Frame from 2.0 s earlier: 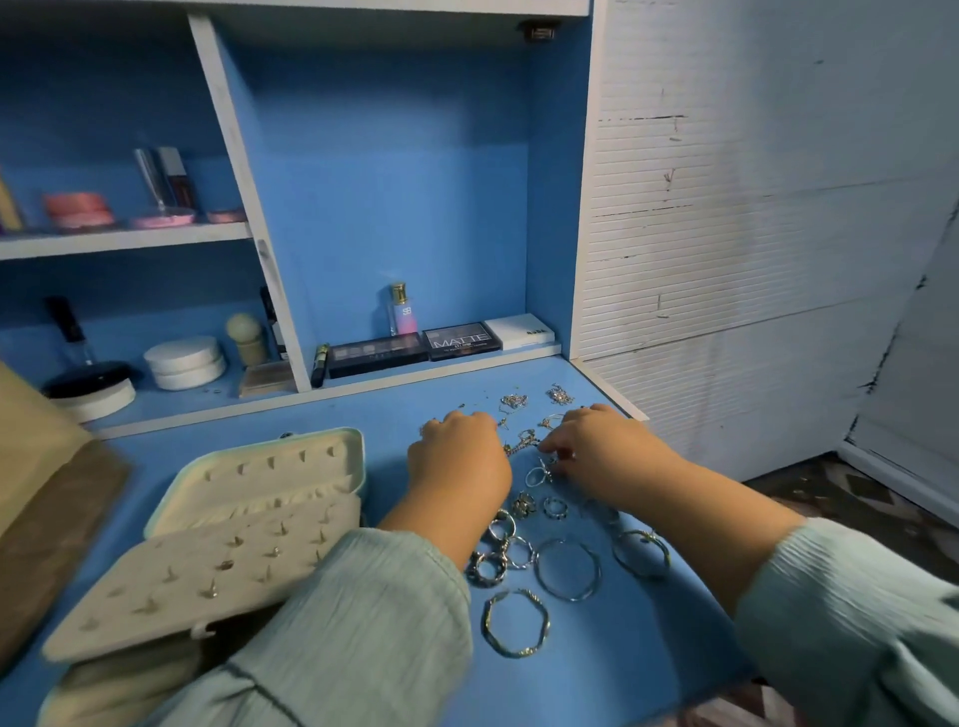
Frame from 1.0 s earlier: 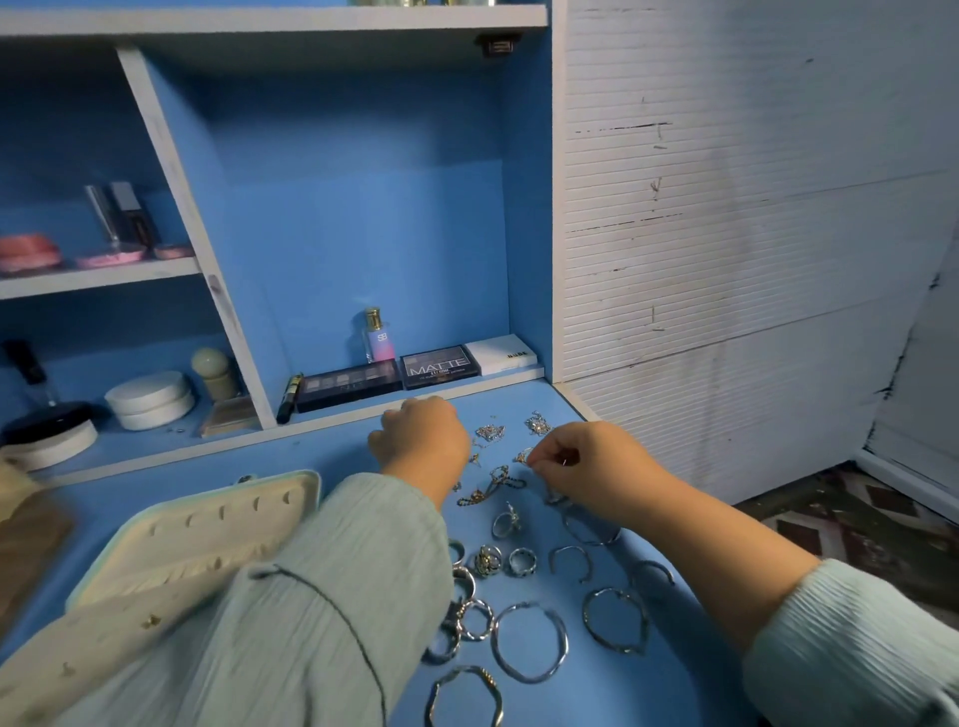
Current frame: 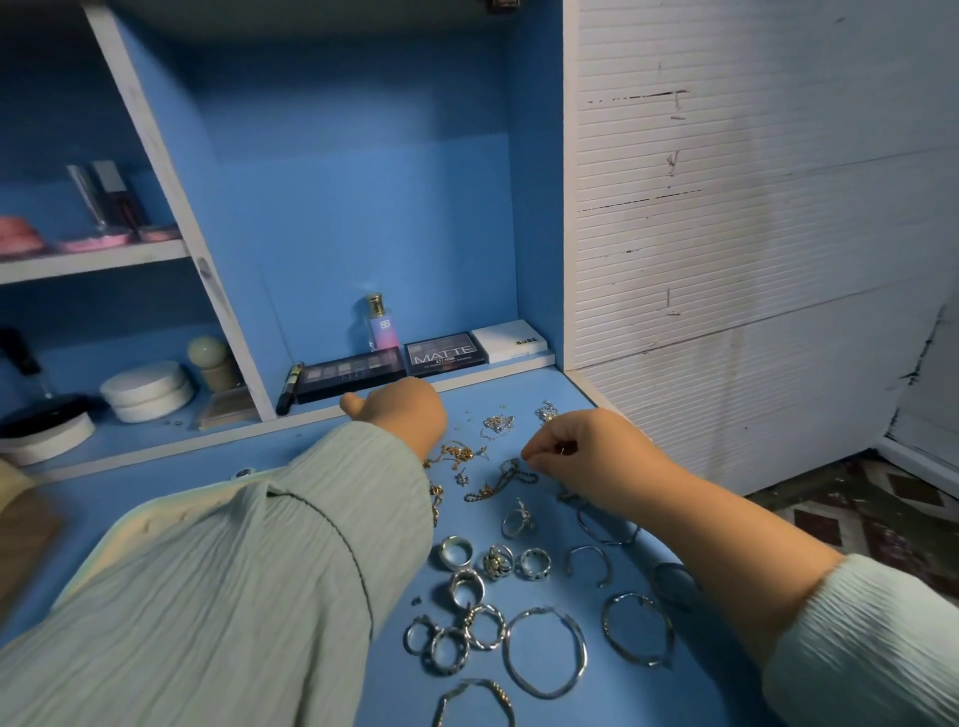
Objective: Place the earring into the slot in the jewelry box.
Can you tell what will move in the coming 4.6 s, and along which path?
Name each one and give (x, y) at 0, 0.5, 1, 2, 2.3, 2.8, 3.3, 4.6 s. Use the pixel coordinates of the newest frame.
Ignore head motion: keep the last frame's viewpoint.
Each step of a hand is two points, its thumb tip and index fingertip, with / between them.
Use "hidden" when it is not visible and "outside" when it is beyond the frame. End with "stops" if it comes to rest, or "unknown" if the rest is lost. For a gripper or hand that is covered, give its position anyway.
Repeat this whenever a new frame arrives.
jewelry box's cream earring panel: (57, 676) (57, 676) (57, 676) (103, 637) (70, 584) (93, 528) (111, 518) (146, 511)
small silver stud earring: (523, 460) (526, 458) hidden hidden hidden (81, 565) (66, 561) (20, 548)
left hand: (427, 425)/(413, 430) (434, 414)/(435, 427) (450, 419)/(444, 437) outside outside outside outside outside/(21, 495)
right hand: (529, 453)/(517, 457) (532, 455)/(520, 455) (509, 472)/(504, 480) (210, 583)/(204, 609) (182, 513)/(162, 543) (95, 578)/(65, 574) (54, 578)/(64, 560) (10, 537)/(55, 562)

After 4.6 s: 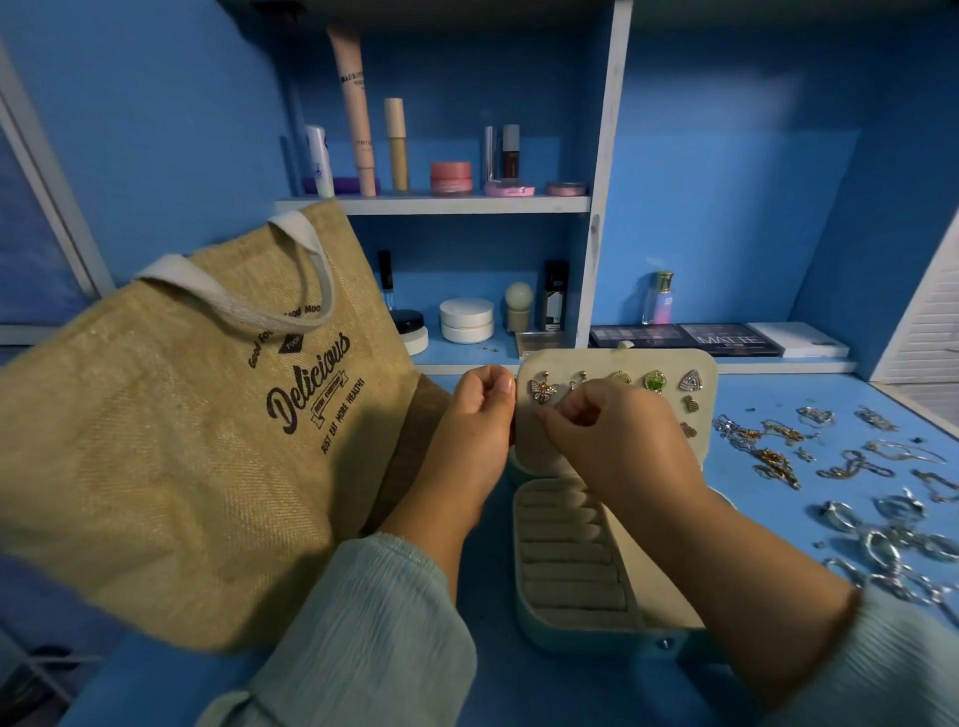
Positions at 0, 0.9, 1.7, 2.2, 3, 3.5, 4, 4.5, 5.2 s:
small silver stud earring: (538, 411) (541, 406) (539, 414) (583, 435) (576, 431) (574, 432) (574, 429) hidden hidden
left hand: (508, 370)/(524, 373) (514, 370)/(526, 370) (513, 373)/(526, 371) (516, 377)/(530, 377) (515, 377)/(530, 383) (507, 378)/(523, 381) (507, 378)/(524, 381) (509, 395)/(526, 386) (552, 416)/(563, 410)
right hand: (539, 401)/(554, 428) (546, 398)/(554, 425) (545, 401)/(559, 433) (587, 424)/(594, 442) (572, 425)/(587, 438) (578, 422)/(570, 429) (580, 422)/(576, 437) (586, 418)/(584, 439) (588, 413)/(585, 434)

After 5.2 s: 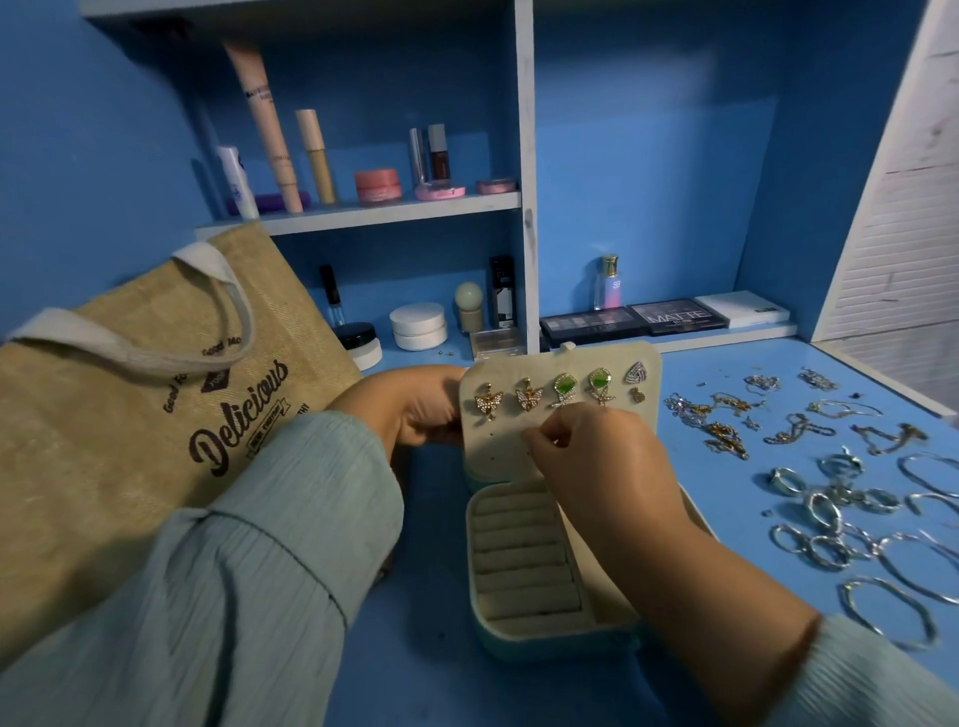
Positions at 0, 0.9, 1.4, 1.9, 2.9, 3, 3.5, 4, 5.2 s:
jewelry box's cream earring panel: (560, 406) (577, 443) (576, 443) (575, 440) (571, 428) (570, 428) (563, 410) stops
left hand: (501, 420)/(509, 413) (529, 440)/(538, 445) (523, 444)/(538, 448) (530, 441)/(532, 453) (467, 415)/(497, 413) (449, 448)/(487, 420) (499, 432)/(488, 413) (500, 421)/(494, 405) (497, 406)/(490, 383)
right hand: (532, 414)/(534, 434) (535, 440)/(538, 451) (541, 435)/(538, 435) (539, 434)/(539, 442) (534, 427)/(541, 454) (536, 427)/(539, 457) (532, 431)/(549, 469) (535, 434)/(551, 475) (537, 436)/(546, 466)

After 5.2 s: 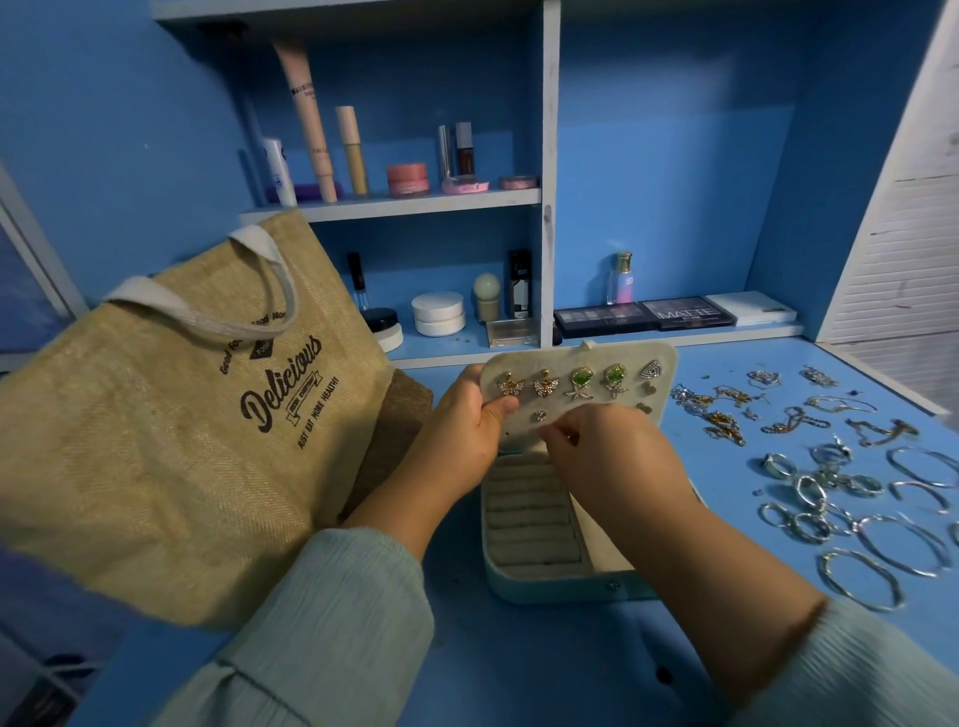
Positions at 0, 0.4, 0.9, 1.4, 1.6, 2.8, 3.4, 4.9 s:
jewelry box's cream earring panel: (577, 396) (579, 402) (562, 424) (561, 447) (567, 458) (560, 480) stops
left hand: (512, 383)/(506, 364) (516, 398)/(513, 385) (521, 425)/(510, 415) (487, 454)/(504, 448) (479, 467)/(505, 468) (791, 482)/(776, 470) (742, 481)/(750, 463) (832, 476)/(838, 465)
right hand: (547, 412)/(554, 441) (554, 427)/(555, 442) (646, 396)/(633, 373) (651, 433)/(645, 419) (656, 454)/(647, 441) (877, 504)/(859, 501) (940, 512)/(917, 501) outside

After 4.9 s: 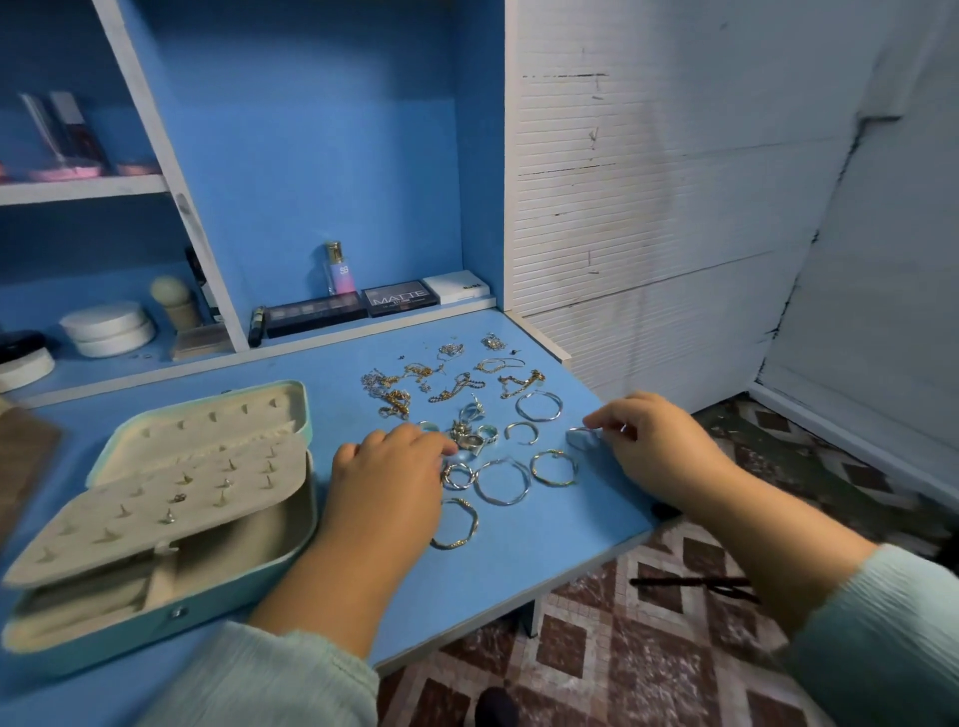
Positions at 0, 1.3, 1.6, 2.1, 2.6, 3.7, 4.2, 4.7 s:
tiny stud earring: hidden hidden hidden (541, 369) (557, 371) (554, 369) (551, 369) (481, 364)
left hand: (440, 435)/(459, 422) (462, 408)/(471, 399) (457, 413)/(467, 399) (455, 408)/(463, 396) (461, 395)/(470, 397) (424, 335)/(431, 338) (405, 337)/(414, 350) (390, 352)/(401, 346)
right hand: (604, 422)/(579, 424) (555, 440)/(536, 450) (548, 436)/(535, 445) (551, 363)/(540, 373) (562, 363)/(553, 381) (560, 367)/(549, 375) (558, 365)/(546, 372) (499, 367)/(485, 379)

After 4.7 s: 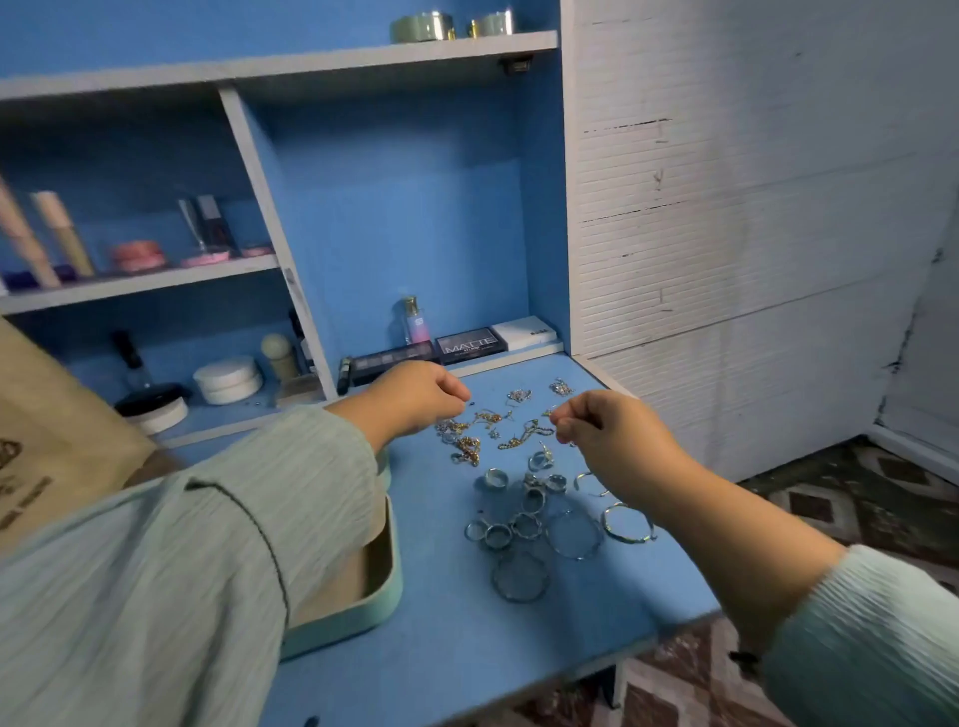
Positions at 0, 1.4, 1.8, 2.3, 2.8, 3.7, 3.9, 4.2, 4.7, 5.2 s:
jewelry box's cream earring panel: hidden (261, 467) (309, 443) (317, 436) (320, 436) (304, 439) (304, 438) (300, 440) (300, 442) (307, 444)
tiny stud earring: (548, 415) hidden (231, 474) (224, 481) (220, 482) (199, 485) (201, 483) (204, 480) (208, 475) hidden
left hand: (461, 402)/(471, 395) (170, 465)/(191, 446) (187, 453)/(202, 431) (196, 461)/(210, 442) (199, 461)/(214, 439) (184, 464)/(201, 439) (183, 463)/(201, 438) (182, 462)/(192, 441) (186, 463)/(189, 443) (192, 470)/(189, 459)
right hand: (566, 418)/(552, 430) (275, 454)/(255, 462) (246, 461)/(219, 472) (226, 476)/(220, 471) (225, 478)/(218, 477) (213, 484)/(186, 490) (215, 481)/(191, 486) (216, 477)/(196, 481) (214, 467)/(211, 478) (205, 477)/(228, 500)

